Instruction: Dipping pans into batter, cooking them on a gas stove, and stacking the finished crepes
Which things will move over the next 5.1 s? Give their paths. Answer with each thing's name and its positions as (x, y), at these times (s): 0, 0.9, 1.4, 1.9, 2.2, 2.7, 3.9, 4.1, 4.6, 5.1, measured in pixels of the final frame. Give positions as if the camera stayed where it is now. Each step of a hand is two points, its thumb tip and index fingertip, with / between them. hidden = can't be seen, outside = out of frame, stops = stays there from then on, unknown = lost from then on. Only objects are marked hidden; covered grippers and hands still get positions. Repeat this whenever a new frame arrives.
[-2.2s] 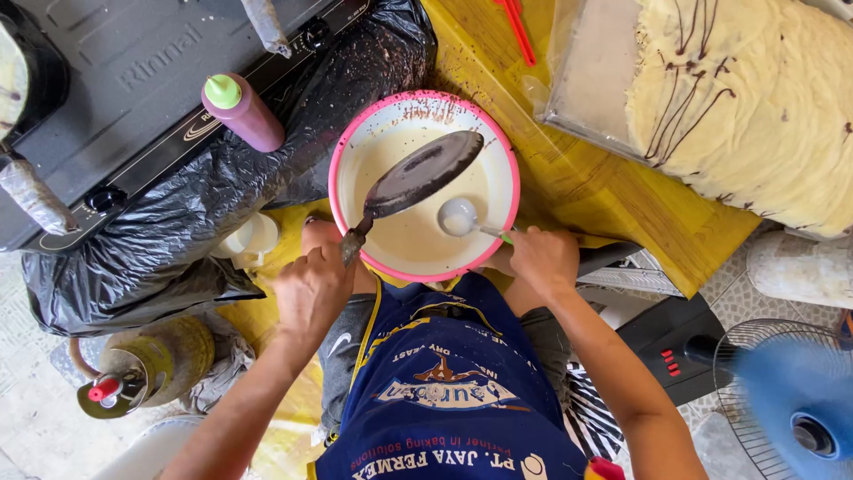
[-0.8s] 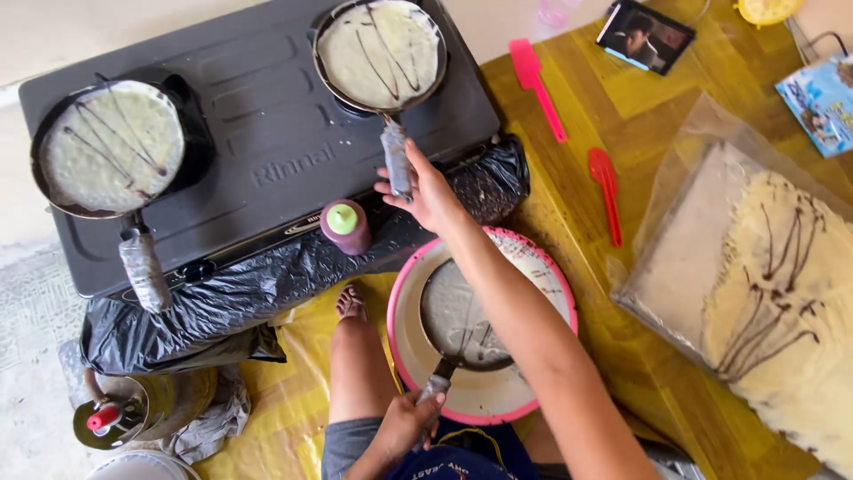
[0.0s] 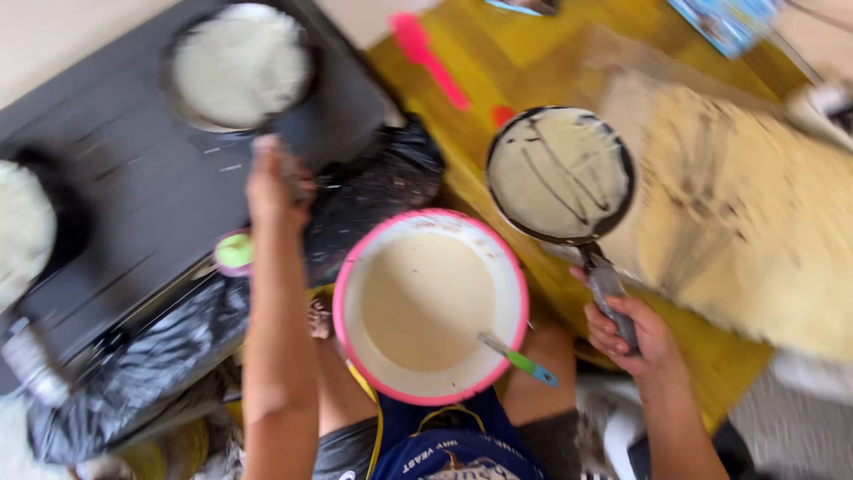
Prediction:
small black frying pan with wrapped handle: (240, 69) (270, 151) stops
small black frying pan with wrapped handle: (560, 173) (744, 156) (279, 211) (111, 397) (329, 336) (481, 317) (219, 336) (344, 316) (395, 298) (405, 289)
metal ladle with green handle: (513, 356) (513, 356) (513, 356) (513, 356) (513, 356) (513, 356) (513, 356) (508, 344) (526, 326) (473, 338)
squeeze bottle with green cap: (236, 253) (236, 253) (254, 248) (273, 243) (445, 327) (546, 387) (273, 236) stops
left hand: (259, 139)/(282, 159) (354, 296)/(403, 309) (420, 366)/(399, 336) outside (346, 452)/(342, 479) (453, 409)/(443, 425) (290, 468)/(294, 461) (347, 435)/(343, 444) (365, 383)/(342, 395) (374, 349)/(369, 370)
right hand: (610, 292)/(614, 317) (753, 263)/(783, 231) (418, 303)/(380, 341) (257, 268)/(290, 217) (432, 330)/(458, 283) (525, 390)/(533, 340) (355, 272)/(361, 243) (512, 348)/(524, 326) (580, 331)/(581, 322) (545, 355)/(536, 329)

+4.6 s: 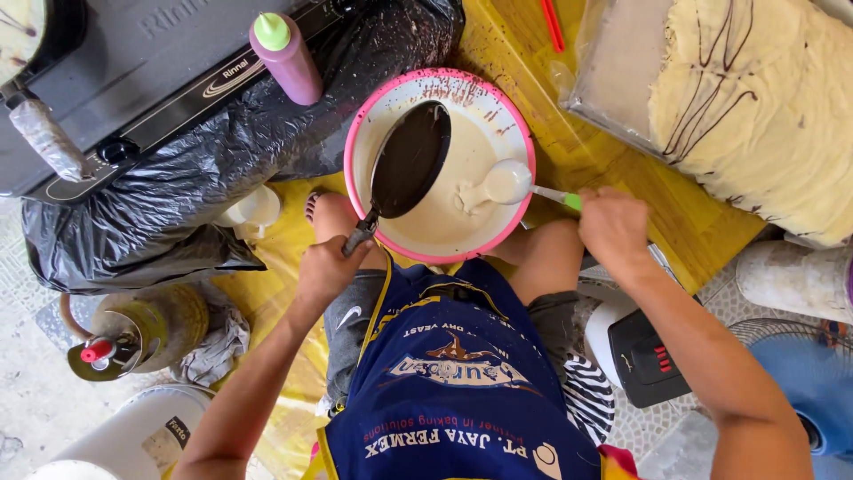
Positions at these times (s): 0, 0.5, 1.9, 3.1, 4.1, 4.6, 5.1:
small black frying pan with wrapped handle: (411, 159) (423, 145) (478, 176) (459, 159) (439, 167) (289, 38) outside
small black frying pan with wrapped handle: (16, 33) (16, 33) (16, 33) (16, 33) (16, 33) outside outside
metal ladle with green handle: (544, 192) (499, 179) (523, 167) (503, 224) (519, 236) (527, 241) (527, 241)
left hand: (372, 247)/(347, 259) (384, 213)/(376, 235) (435, 232)/(418, 252) (384, 239)/(351, 244) (435, 258)/(424, 266) (324, 206)/(331, 243) (33, 120)/(79, 140)
right hand: (590, 211)/(591, 205) (558, 223)/(553, 195) (562, 228)/(568, 197) (532, 247)/(524, 238) (275, 190)/(266, 191) outside (490, 140)/(445, 120)

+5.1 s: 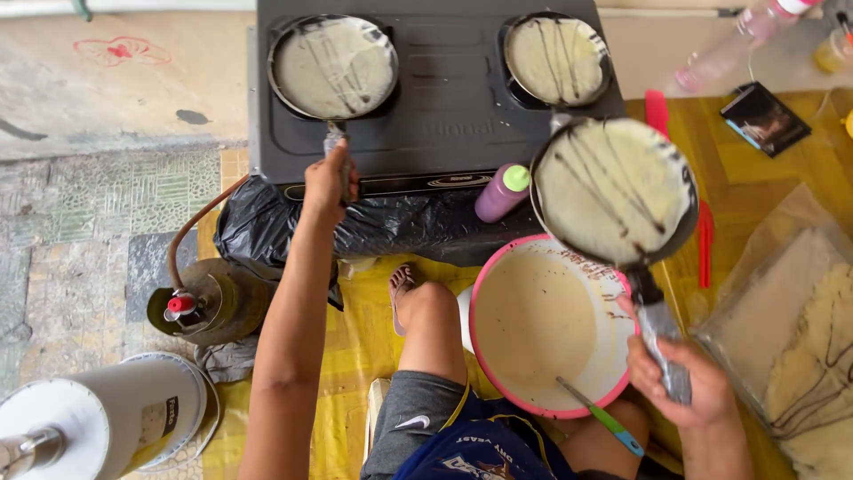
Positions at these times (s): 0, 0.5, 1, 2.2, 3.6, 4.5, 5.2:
small black frying pan with wrapped handle: (333, 68) hidden hidden (350, 100) stops
small black frying pan with wrapped handle: (614, 191) (850, 426) outside (336, 231) (497, 258) (576, 261) outside
squeeze bottle with green cap: (503, 193) (503, 193) (503, 193) (515, 201) (658, 305) (519, 212) (519, 212)
small red spatula: (705, 240) (705, 240) (705, 240) (705, 240) (705, 240) (686, 299) outside
left hand: (338, 141)/(348, 165) (323, 239)/(358, 282) (364, 285)/(379, 313) (366, 380)/(363, 380) (468, 394)/(458, 386) (577, 352)/(566, 338) outside
right hand: (663, 347)/(622, 307) outside outside (488, 210)/(534, 191) (622, 307)/(687, 279) (696, 338)/(711, 321) outside

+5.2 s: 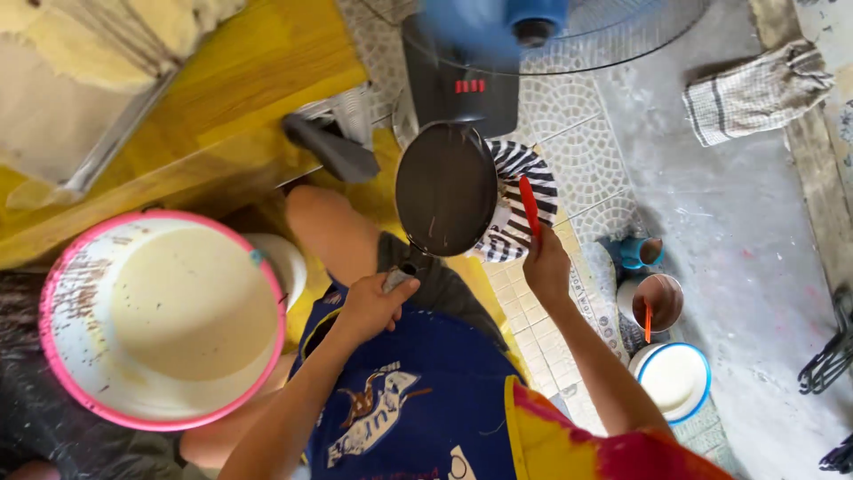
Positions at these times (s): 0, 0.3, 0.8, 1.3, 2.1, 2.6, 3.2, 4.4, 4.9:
small black frying pan with wrapped handle: (446, 188) (466, 199) (467, 219) (444, 188) (112, 452) (135, 417) (143, 386) (61, 388) (164, 362)
metal ladle with green handle: (255, 256) (255, 256) (255, 256) (255, 256) (255, 256) (266, 261) (198, 305) (83, 428) (153, 340)
small red spatula: (530, 211) (518, 206) (536, 198) (523, 228) outside outside stops
left hand: (415, 285)/(398, 308) (436, 285)/(418, 305) (438, 295)/(417, 312) (417, 280)/(399, 306) (249, 476)/(265, 468) (254, 449)/(282, 468) (235, 423)/(250, 440) (210, 405)/(237, 391) (228, 409)/(257, 412)
right hand: (534, 239)/(536, 226) (515, 235)/(522, 217) (536, 227)/(539, 210) (527, 253)/(529, 235) (29, 226)/outside (282, 242)/(281, 229) (249, 243)/(225, 232) (190, 342)/(133, 369) (240, 297)/(203, 284)

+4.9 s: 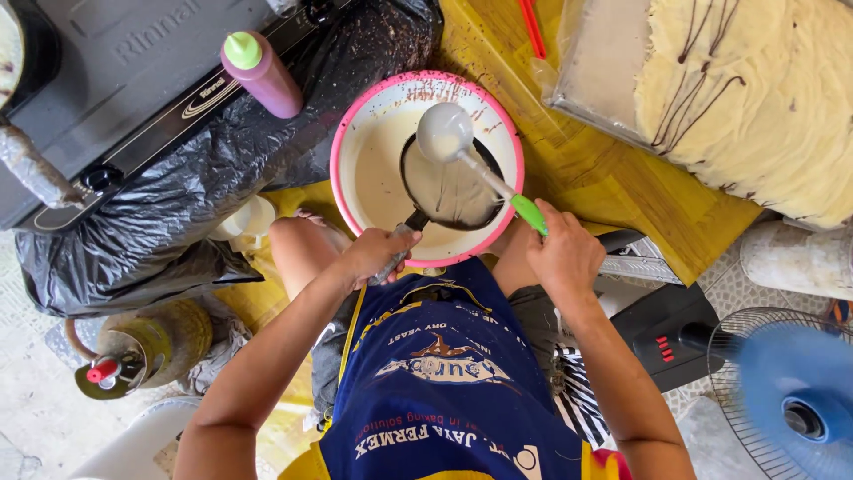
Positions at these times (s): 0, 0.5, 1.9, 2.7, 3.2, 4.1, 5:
small black frying pan with wrapped handle: (452, 179) (457, 171) (360, 143) (394, 173) (386, 154) (423, 178) (410, 183)
metal ladle with green handle: (488, 175) (504, 169) (502, 228) stops
left hand: (417, 236)/(405, 257) (407, 252)/(402, 268) (319, 240)/(323, 263) (325, 270)/(341, 296) (336, 274)/(347, 290) (378, 277)/(358, 280) (390, 260)/(372, 276)
right hand: (535, 232)/(539, 203) (549, 234)/(555, 204) (448, 187)/(457, 165) (587, 181)/(592, 189) (505, 211)/(509, 169) (597, 452)/(622, 412) (416, 73)/(447, 17)

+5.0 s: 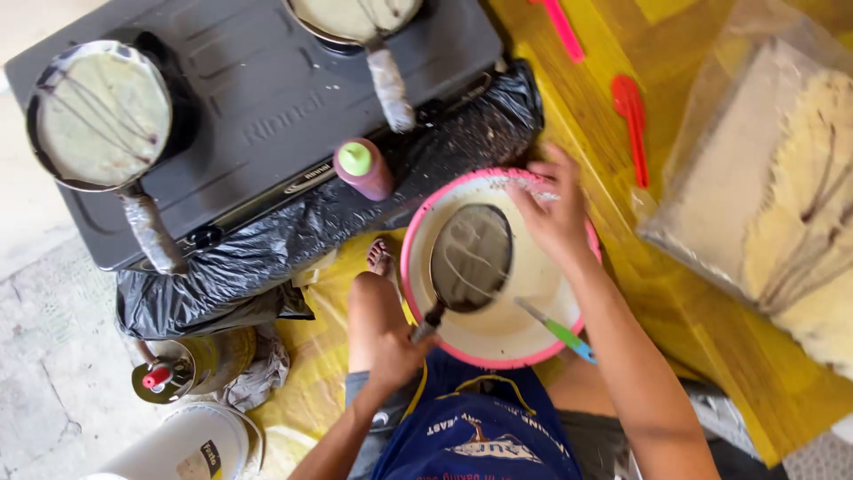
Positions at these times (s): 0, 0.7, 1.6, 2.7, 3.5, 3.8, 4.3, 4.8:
small black frying pan with wrapped handle: (353, 11) outside outside (238, 255) (541, 289) (533, 274) (166, 258) (384, 228)
small black frying pan with wrapped handle: (472, 257) outside (368, 2) stops
metal ladle with green handle: (556, 329) (556, 329) (556, 329) (556, 329) hidden hidden hidden (534, 295)
squeeze bottle with green cap: (363, 168) (363, 168) (363, 168) (372, 155) (604, 366) (619, 374) (375, 168) (340, 146)
left hand: (438, 342)/(416, 352) (397, 76)/(413, 97) (458, 272)/(491, 301) (312, 379)/(311, 379) (490, 375)/(471, 381) (485, 365)/(469, 373) (292, 371)/(288, 365) (370, 351)/(364, 358)
right hand: (507, 186)/(550, 141) (646, 141)/(601, 114) (835, 339)/outside (347, 179)/(382, 137) (576, 372)/(594, 327) (594, 379)/(617, 337) (360, 202)/(380, 147) (515, 286)/(538, 273)

